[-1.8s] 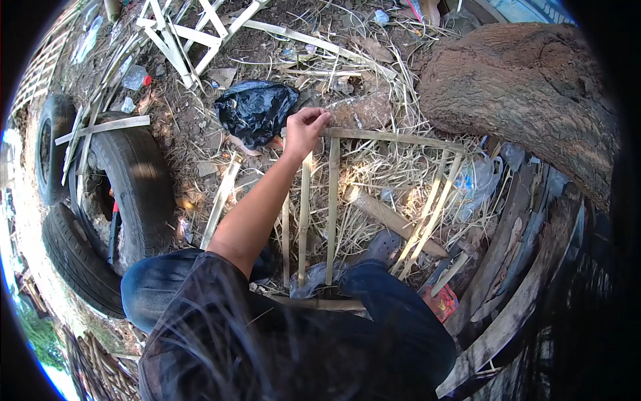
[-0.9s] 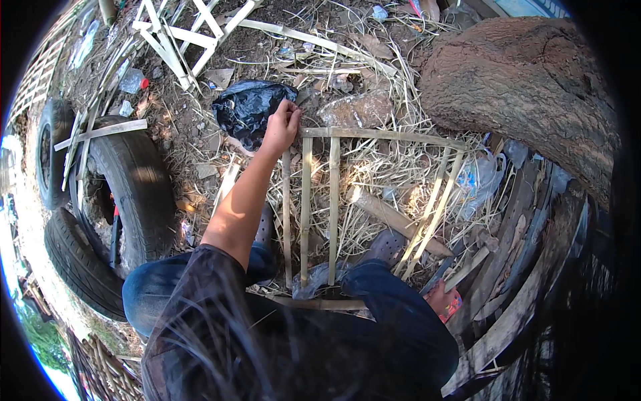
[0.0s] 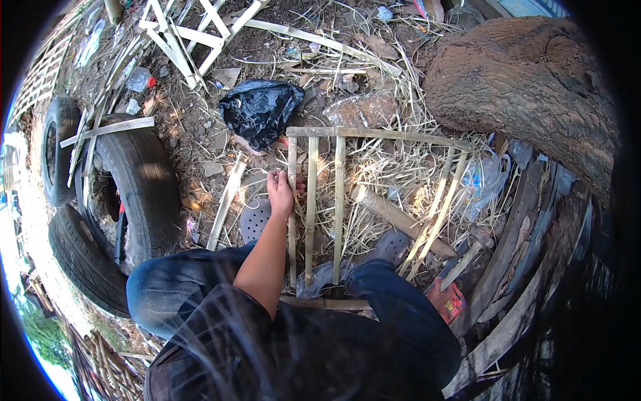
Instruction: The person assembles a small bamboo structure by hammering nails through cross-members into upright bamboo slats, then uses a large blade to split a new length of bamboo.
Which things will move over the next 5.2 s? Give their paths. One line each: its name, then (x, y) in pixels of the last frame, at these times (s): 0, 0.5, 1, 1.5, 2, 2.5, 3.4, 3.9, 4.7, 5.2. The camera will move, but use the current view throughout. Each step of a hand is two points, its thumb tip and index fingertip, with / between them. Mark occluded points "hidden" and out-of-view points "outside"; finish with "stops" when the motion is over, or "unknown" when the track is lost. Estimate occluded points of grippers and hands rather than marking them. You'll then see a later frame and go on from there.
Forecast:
hammer with pale wooden handle: (467, 259) (464, 257) (467, 258) (498, 211) (448, 165) (394, 152) (387, 155) stops
left hand: (282, 169)/(284, 172) (289, 171)/(291, 175) (271, 160)/(268, 163) (343, 131)/(341, 124) (341, 133)/(338, 128) (340, 136)/(340, 129) stops
right hand: (437, 277)/(440, 279) (435, 280)/(438, 280) (438, 279)/(443, 279) (469, 255)/(474, 254) (433, 222)/(438, 220) (413, 196)/(421, 192) (406, 195)/(412, 189) (405, 195)/(411, 190) (404, 194)/(410, 190) (400, 194)/(406, 192)

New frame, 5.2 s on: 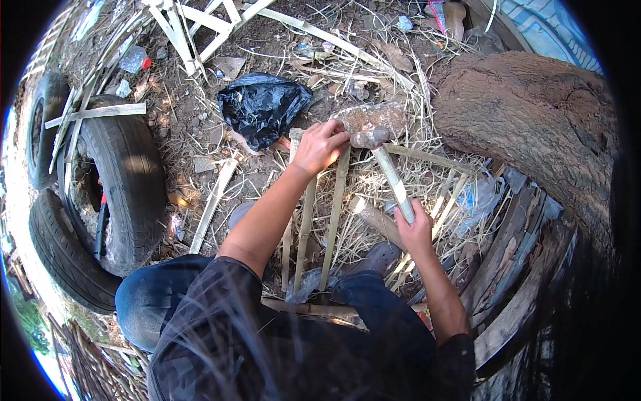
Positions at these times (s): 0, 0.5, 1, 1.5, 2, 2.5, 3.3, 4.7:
hammer with pale wooden handle: (387, 164) (387, 161) (391, 165) (391, 150) (363, 144) (359, 165) (379, 157) (387, 157)
right hand: (398, 209)/(404, 208) (401, 206)/(408, 204) (394, 208)/(401, 205) (382, 196)/(388, 196) (339, 187)/(348, 190) (330, 204)/(334, 200) (356, 196)/(363, 198) (362, 192)/(365, 196)

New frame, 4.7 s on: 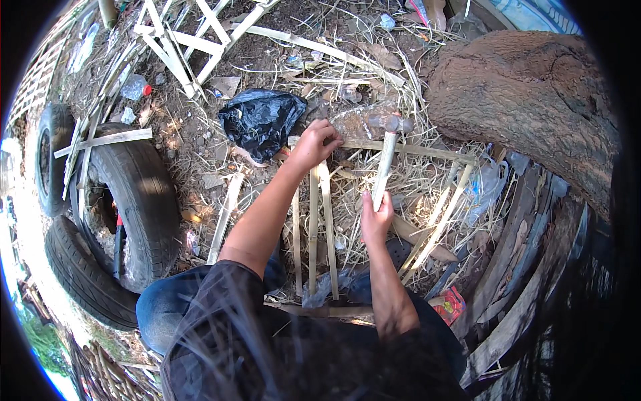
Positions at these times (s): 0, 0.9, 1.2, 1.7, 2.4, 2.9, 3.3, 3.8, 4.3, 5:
hammer with pale wooden handle: (387, 155) (380, 160) (376, 167) (373, 161) (375, 157) stops
right hand: (366, 192)/(369, 196) (380, 201)/(388, 194) (386, 208)/(397, 197) (386, 204)/(394, 194) (389, 202)/(395, 192) (389, 201)/(396, 190) stops

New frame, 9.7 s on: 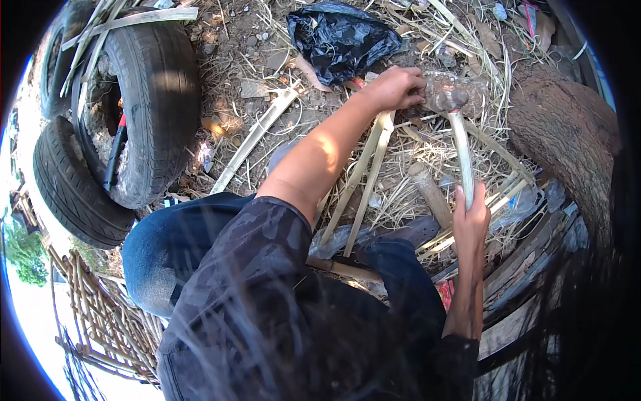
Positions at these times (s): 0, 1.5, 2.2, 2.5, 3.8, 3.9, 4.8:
hammer with pale wooden handle: (460, 135) (459, 125) (467, 115) (467, 119) (450, 128) (448, 127) (460, 125)
long bamboo cross slat: (467, 125) (478, 121) (462, 115) (458, 115) (464, 120) (463, 119) (474, 115)
left hand: (418, 103)/(418, 93) (408, 109)/(389, 92) (406, 111)/(386, 94) (406, 112)/(388, 93) (411, 110)/(391, 92) (412, 110)/(392, 92) (416, 105)/(392, 88)
right hand: (461, 189)/(467, 186) (465, 175)/(464, 186) (483, 160)/(482, 175) (484, 162)/(485, 181) (458, 183)/(465, 189) stops

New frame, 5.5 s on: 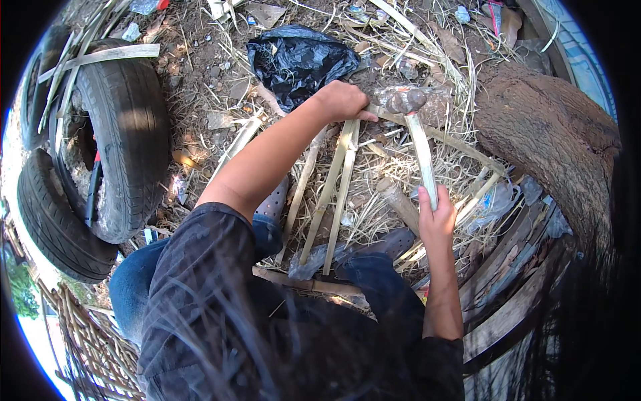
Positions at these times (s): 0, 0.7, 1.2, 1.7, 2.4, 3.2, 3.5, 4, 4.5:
hammer with pale wooden handle: (419, 135) (411, 129) (422, 127) (427, 125) (435, 129) (419, 130) (434, 122) (442, 123) (425, 132)
long bamboo cross slat: (428, 130) (425, 129) (412, 121) (415, 125) (419, 127) (410, 123) (415, 126) stops
right hand: (422, 188)/(427, 196) (429, 184)/(440, 189) (431, 181)/(438, 189) (433, 181)/(439, 192) (436, 185)/(438, 192) (434, 183)/(437, 189) (436, 180)/(439, 186) (436, 182)/(439, 190) (441, 182)/(442, 189)

